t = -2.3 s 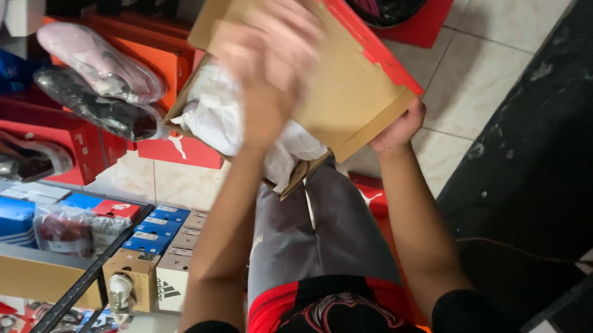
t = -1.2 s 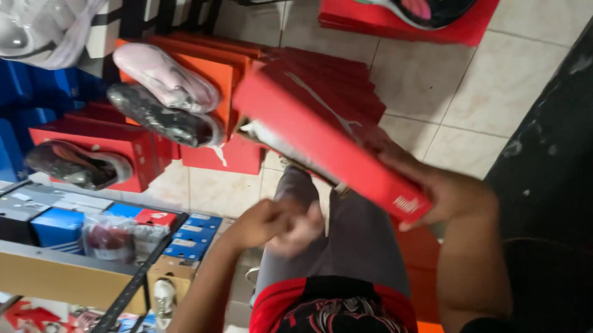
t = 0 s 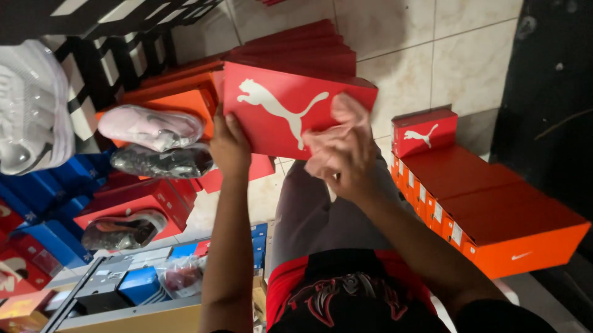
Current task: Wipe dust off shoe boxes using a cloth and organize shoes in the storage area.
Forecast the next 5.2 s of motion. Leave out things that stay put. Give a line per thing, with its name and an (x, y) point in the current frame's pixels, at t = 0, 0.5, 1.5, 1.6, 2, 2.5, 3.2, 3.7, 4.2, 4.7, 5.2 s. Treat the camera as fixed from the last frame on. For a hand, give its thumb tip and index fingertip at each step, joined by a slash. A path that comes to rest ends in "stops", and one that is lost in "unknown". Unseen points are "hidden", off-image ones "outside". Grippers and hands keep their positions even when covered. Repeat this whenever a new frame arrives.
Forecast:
pink cloth: (341, 137) (354, 154) (478, 146) (479, 148) (470, 143) (470, 130) (485, 123) (409, 139) (328, 158) (279, 154) (285, 160)
red Puma shoe box: (296, 111) (292, 114) (443, 139) (443, 140) (440, 142) (438, 141) (433, 138) stops
red Puma shoe box: (243, 170) (243, 170) (243, 170) (243, 170) (243, 170) (243, 170) (243, 170) (243, 170) (243, 170) (227, 168) (234, 172)
left hand: (230, 115)/(223, 101) (221, 106)/(210, 97) (409, 147)/(404, 142) (408, 150)/(403, 143) (406, 160)/(405, 149) (408, 156)/(401, 151) (384, 158)/(380, 157) (333, 167)/(331, 159) (251, 191)/(241, 186) (255, 179)/(246, 169) (222, 176)/(209, 172)
right hand: (324, 164)/(324, 147) (345, 149)/(349, 140) (478, 143)/(480, 143) (476, 144)/(477, 145) (472, 142)/(471, 138) (461, 134)/(471, 125) (479, 133)/(488, 122) (418, 141)/(416, 132) (334, 163)/(330, 149) (277, 160)/(276, 147) (281, 165)/(275, 153)

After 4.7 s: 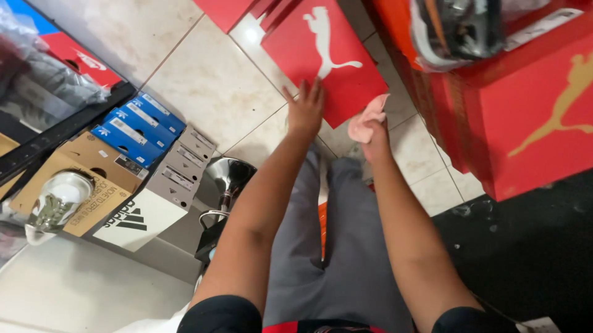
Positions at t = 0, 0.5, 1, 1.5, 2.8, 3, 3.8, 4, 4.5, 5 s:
pink cloth: (369, 120) (360, 130) (387, 206) outside outside outside outside outside outside outside
red Puma shoe box: (326, 57) (326, 73) (355, 162) outside outside outside outside outside outside outside
left hand: (314, 104)/(324, 84) (306, 55)/(284, 22) (321, 155)/(294, 112) outside outside outside outside outside outside outside
right hand: (363, 122)/(372, 110) (353, 129)/(357, 111) (380, 213)/(381, 189) (584, 267)/outside outside outside outside outside outside outside

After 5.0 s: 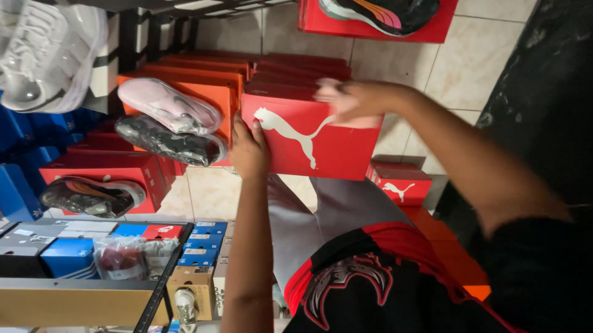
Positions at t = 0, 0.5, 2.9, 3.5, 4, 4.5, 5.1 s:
pink cloth: (343, 102) (338, 103) (301, 127) (362, 166) (372, 137) (299, 156) (319, 171)
red Puma shoe box: (310, 132) (310, 135) (319, 133) (314, 133) (312, 134) (312, 138) (314, 147)
left hand: (258, 123)/(238, 113) (257, 123)/(239, 113) (256, 124)/(242, 103) (279, 130)/(243, 111) (279, 128)/(241, 110) (277, 130)/(241, 109) (283, 137)/(250, 110)
right hand: (335, 130)/(339, 106) (331, 131)/(336, 102) (283, 159)/(284, 136) (360, 155)/(366, 146) (370, 129)/(373, 121) (320, 163)/(310, 153) (324, 162)/(325, 157)

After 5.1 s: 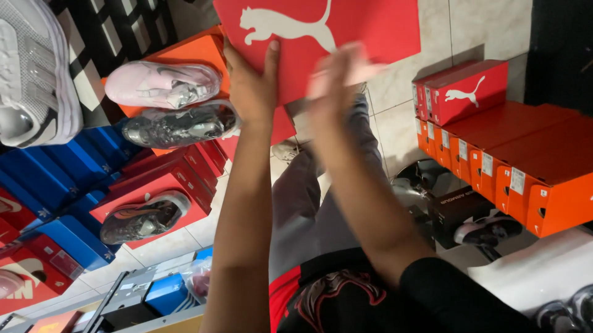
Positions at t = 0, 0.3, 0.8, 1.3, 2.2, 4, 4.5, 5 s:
pink cloth: (343, 72) (307, 88) (283, 89) (316, 105) (239, 34) (229, 29) outside outside
red Puma shoe box: (320, 32) (320, 29) (318, 18) outside outside outside outside outside
left hand: (274, 41)/(226, 37) (263, 44)/(230, 35) (256, 44)/(226, 31) (343, 150)/(319, 92) (238, 41)/(229, 37) outside/(231, 20) outside outside
right hand: (343, 50)/(343, 52) (319, 63)/(309, 65) (269, 85)/(263, 72) (339, 98)/(318, 102) (317, 40)/outside outside outside outside

